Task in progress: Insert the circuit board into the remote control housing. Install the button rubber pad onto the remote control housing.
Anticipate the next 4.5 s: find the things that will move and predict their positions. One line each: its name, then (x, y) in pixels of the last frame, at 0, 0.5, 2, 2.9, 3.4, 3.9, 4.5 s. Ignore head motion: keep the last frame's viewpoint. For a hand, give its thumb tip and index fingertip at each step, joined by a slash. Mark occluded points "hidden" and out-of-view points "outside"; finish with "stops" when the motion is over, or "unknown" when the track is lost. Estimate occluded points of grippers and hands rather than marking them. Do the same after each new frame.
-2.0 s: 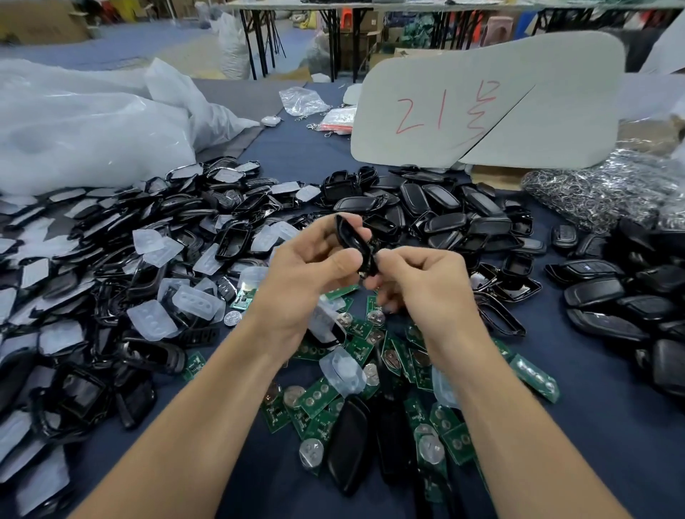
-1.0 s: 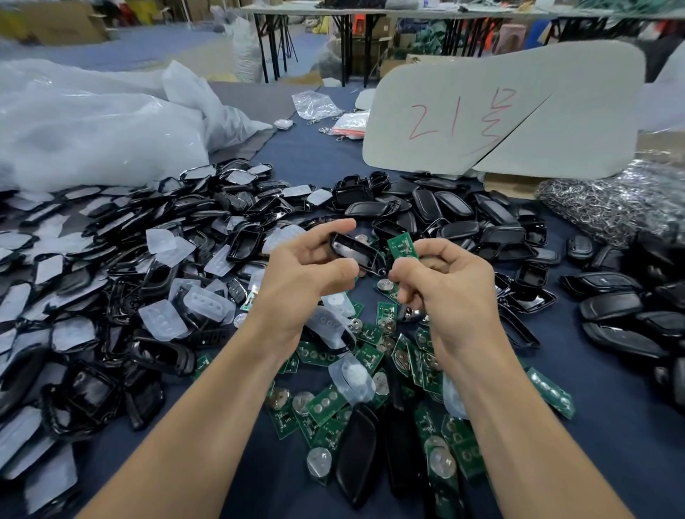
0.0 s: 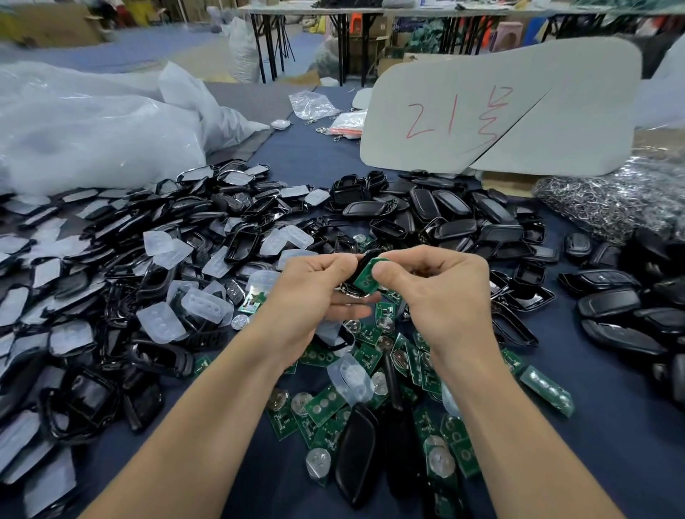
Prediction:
black remote housing half: (360, 274) (375, 269) (369, 270) (196, 224) (200, 223) (203, 223) (295, 238)
green circuit board: (370, 275) (379, 272) (371, 272) (197, 223) (201, 222) (203, 222) (296, 238)
black remote button cover: hidden hidden hidden hidden hidden (286, 210) (357, 275)
translucent rubber button pad: hidden hidden hidden hidden hidden (284, 208) (355, 272)
left hand: (354, 256)/(379, 262) (368, 273)/(382, 263) (366, 285)/(383, 268) (215, 239)/(217, 227) (218, 237)/(218, 228) (219, 238)/(221, 227) (311, 262)/(311, 258)
right hand: (371, 267)/(379, 257) (381, 256)/(391, 257) (369, 270)/(373, 266) (294, 226)/(272, 220) (285, 225)/(286, 225) (296, 226)/(292, 215) (368, 290)/(372, 260)

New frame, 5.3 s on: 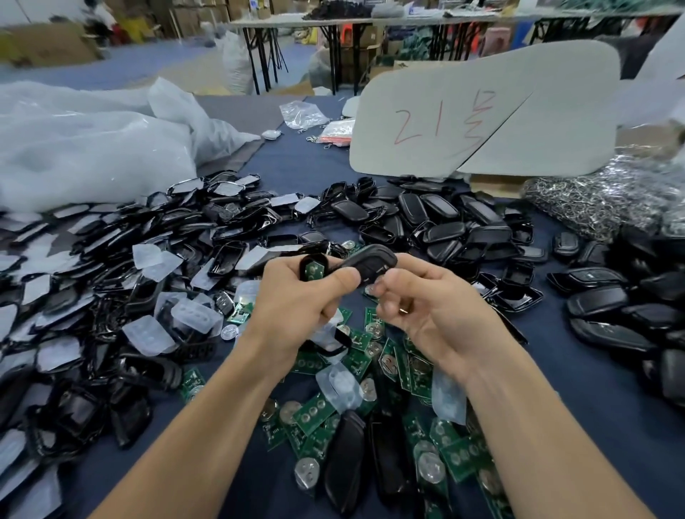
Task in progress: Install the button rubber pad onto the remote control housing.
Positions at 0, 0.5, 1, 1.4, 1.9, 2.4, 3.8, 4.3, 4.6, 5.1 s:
black remote housing half: (314, 269) (317, 270) (317, 270) (318, 270) (309, 267) (307, 290) (311, 267) (322, 276) stops
black remote button cover: (367, 263) (374, 260) (376, 259) (385, 255) (361, 268) (358, 282) (372, 270) (371, 282) (370, 281) (365, 286)
left hand: (356, 272)/(355, 275) (360, 280)/(354, 281) (357, 280)/(358, 274) (361, 285)/(361, 275) (347, 280)/(340, 284) (336, 268)/(312, 287) (352, 274)/(340, 290) (360, 292)/(347, 300) (361, 292)/(351, 298) (357, 286)/(351, 293)
right hand: (380, 275)/(370, 268) (387, 264)/(383, 270) (382, 267)/(380, 270) (391, 263)/(393, 267) (384, 288)/(373, 239) (348, 308)/(349, 267) (372, 281)/(394, 254) (374, 276)/(378, 255) (381, 276)/(377, 265) (375, 288)/(373, 284)

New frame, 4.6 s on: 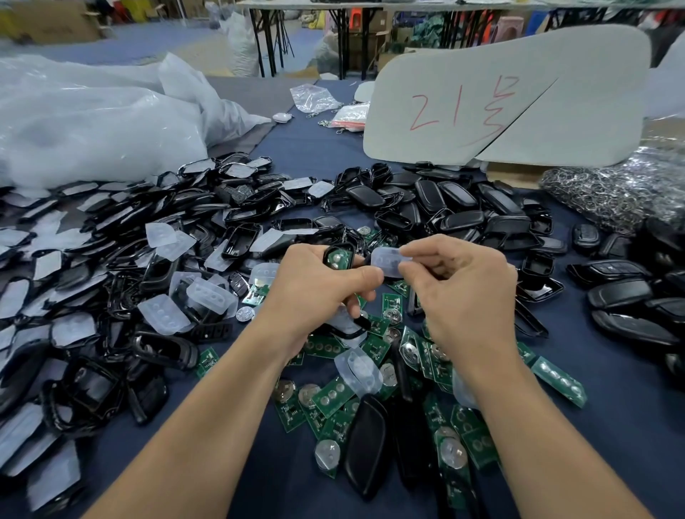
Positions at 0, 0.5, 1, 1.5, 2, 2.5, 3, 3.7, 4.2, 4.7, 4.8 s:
black remote housing half: (338, 259) (337, 256) (338, 257) (342, 259) (340, 257) (332, 250) (340, 255) (329, 247) (330, 247) (323, 244) (320, 240)
green circuit board: (338, 259) (337, 257) (338, 258) (342, 260) (340, 258) (332, 251) (340, 256) (329, 248) (330, 248) (322, 246) (319, 242)
black remote button cover: (389, 265) (383, 271) (385, 273) (388, 277) (397, 269) (383, 268) (384, 263) (376, 270) (376, 272) (374, 267) (374, 266)
translucent rubber button pad: (389, 262) (385, 267) (388, 270) (388, 274) (395, 266) (381, 266) (383, 261) (375, 267) (375, 268) (372, 265) (371, 263)
left hand: (378, 276)/(368, 282) (375, 270)/(369, 277) (374, 273)/(366, 276) (373, 281)/(367, 282) (384, 268)/(368, 276) (369, 255)/(356, 277) (383, 264)/(366, 283) (365, 253)/(355, 281) (368, 250)/(356, 279) (364, 249)/(349, 266) (363, 250)/(353, 267)
right hand: (401, 260)/(397, 249) (394, 272)/(394, 267) (398, 272)/(400, 265) (401, 266)/(409, 271) (403, 256)/(397, 260) (385, 273)/(385, 266) (393, 267)/(391, 260) (375, 275)/(372, 282) (379, 269)/(370, 277) (381, 256)/(368, 275) (383, 254)/(359, 270)

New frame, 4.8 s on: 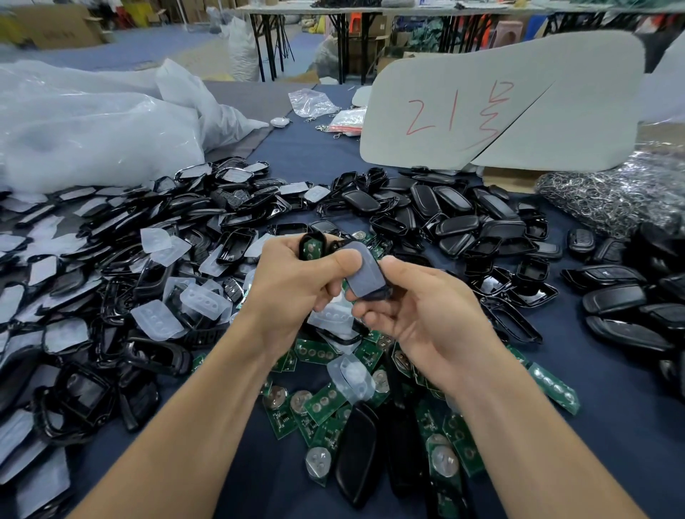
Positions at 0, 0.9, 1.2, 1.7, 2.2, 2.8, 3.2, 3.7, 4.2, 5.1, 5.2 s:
black remote housing half: (312, 246) (336, 260) (346, 271) (364, 270) (364, 263) (352, 265) (338, 252) (328, 265) (316, 258) (324, 294) (324, 294)
green circuit board: (311, 248) (337, 261) (346, 267) hidden hidden hidden (338, 248) (327, 266) (327, 275) (326, 292) (326, 291)
black remote button cover: (366, 273) (382, 264) (366, 272) (371, 270) (369, 263) (374, 271) (389, 279) (388, 288) (370, 275) (377, 288) (377, 288)
translucent rubber button pad: (364, 270) (383, 259) (367, 267) hidden hidden (377, 262) (387, 273) (380, 284) (404, 253) (377, 283) (376, 283)
left hand: (355, 256)/(346, 274) (339, 252)/(354, 252) (354, 256)/(358, 235) (374, 274)/(376, 248) (367, 269)/(370, 245) (359, 251)/(360, 242) (325, 236)/(352, 240) (365, 265)/(367, 263) (350, 256)/(353, 257) (355, 257)/(365, 262) (355, 257)/(363, 261)
right hand: (376, 260)/(351, 277) (389, 269)/(372, 249) (367, 284)/(360, 262) (364, 286)/(365, 258) (364, 285)/(363, 256) (378, 277)/(360, 265) (388, 271)/(371, 271) (382, 288)/(370, 270) (402, 259)/(417, 262) (373, 287)/(384, 284) (372, 286)/(383, 285)

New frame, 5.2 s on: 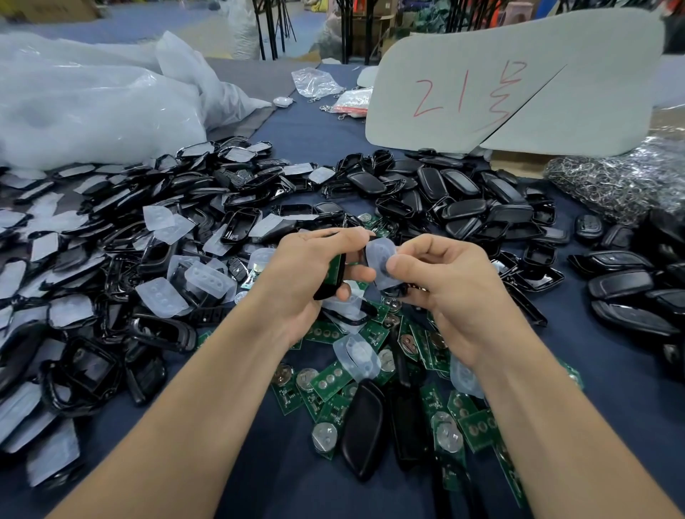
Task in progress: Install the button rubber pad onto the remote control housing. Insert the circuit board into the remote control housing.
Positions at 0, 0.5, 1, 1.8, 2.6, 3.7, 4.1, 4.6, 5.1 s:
black remote housing half: (331, 274) (337, 244) (337, 243) (340, 245) (335, 246) (358, 253) (355, 246) (333, 247) (243, 230)
green circuit board: (333, 271) (337, 245) (337, 244) (340, 247) (334, 239) hidden hidden (333, 246) (242, 228)
black remote button cover: (384, 269) (388, 271) (385, 268) (390, 264) (388, 270) (368, 253) (365, 246) (393, 253) (308, 190)
translucent rubber button pad: (384, 263) (384, 268) (383, 265) (390, 260) (387, 265) hidden hidden (392, 250) (308, 187)
left hand: (363, 237)/(370, 242) (376, 251)/(376, 246) (376, 247)/(374, 244) (374, 247)/(371, 249) (377, 244)/(381, 236) (352, 237)/(382, 227) (351, 234)/(381, 227) (318, 222)/(347, 220) (231, 213)/(247, 202)
right hand: (380, 266)/(391, 265) (384, 269)/(398, 261) (389, 273)/(392, 259) (389, 279)/(395, 255) (401, 285)/(368, 248) (359, 274)/(374, 243) (351, 271)/(367, 235) (393, 261)/(377, 243) (315, 203)/(314, 203)

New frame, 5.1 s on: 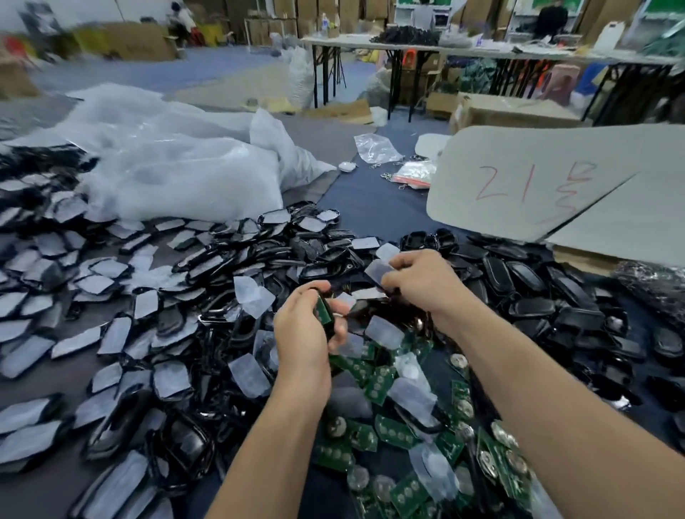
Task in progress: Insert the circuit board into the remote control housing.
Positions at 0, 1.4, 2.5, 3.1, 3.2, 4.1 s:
black remote housing half: (322, 314) (388, 366) outside (457, 493) (460, 496) (490, 500)
green circuit board: (322, 311) (386, 366) outside (458, 493) (462, 496) hidden
black remote cover with rubber pad: hidden (431, 336) (557, 506) outside outside (500, 505)
left hand: (313, 295)/(330, 288) (392, 325)/(423, 331) (507, 489)/outside (458, 483)/(508, 478) (464, 486)/(511, 471) (480, 477)/(507, 443)
right hand: (386, 289)/(386, 289) (422, 354)/(425, 345) outside/(576, 478) outside/(499, 481) outside/(488, 474) outside/(477, 485)

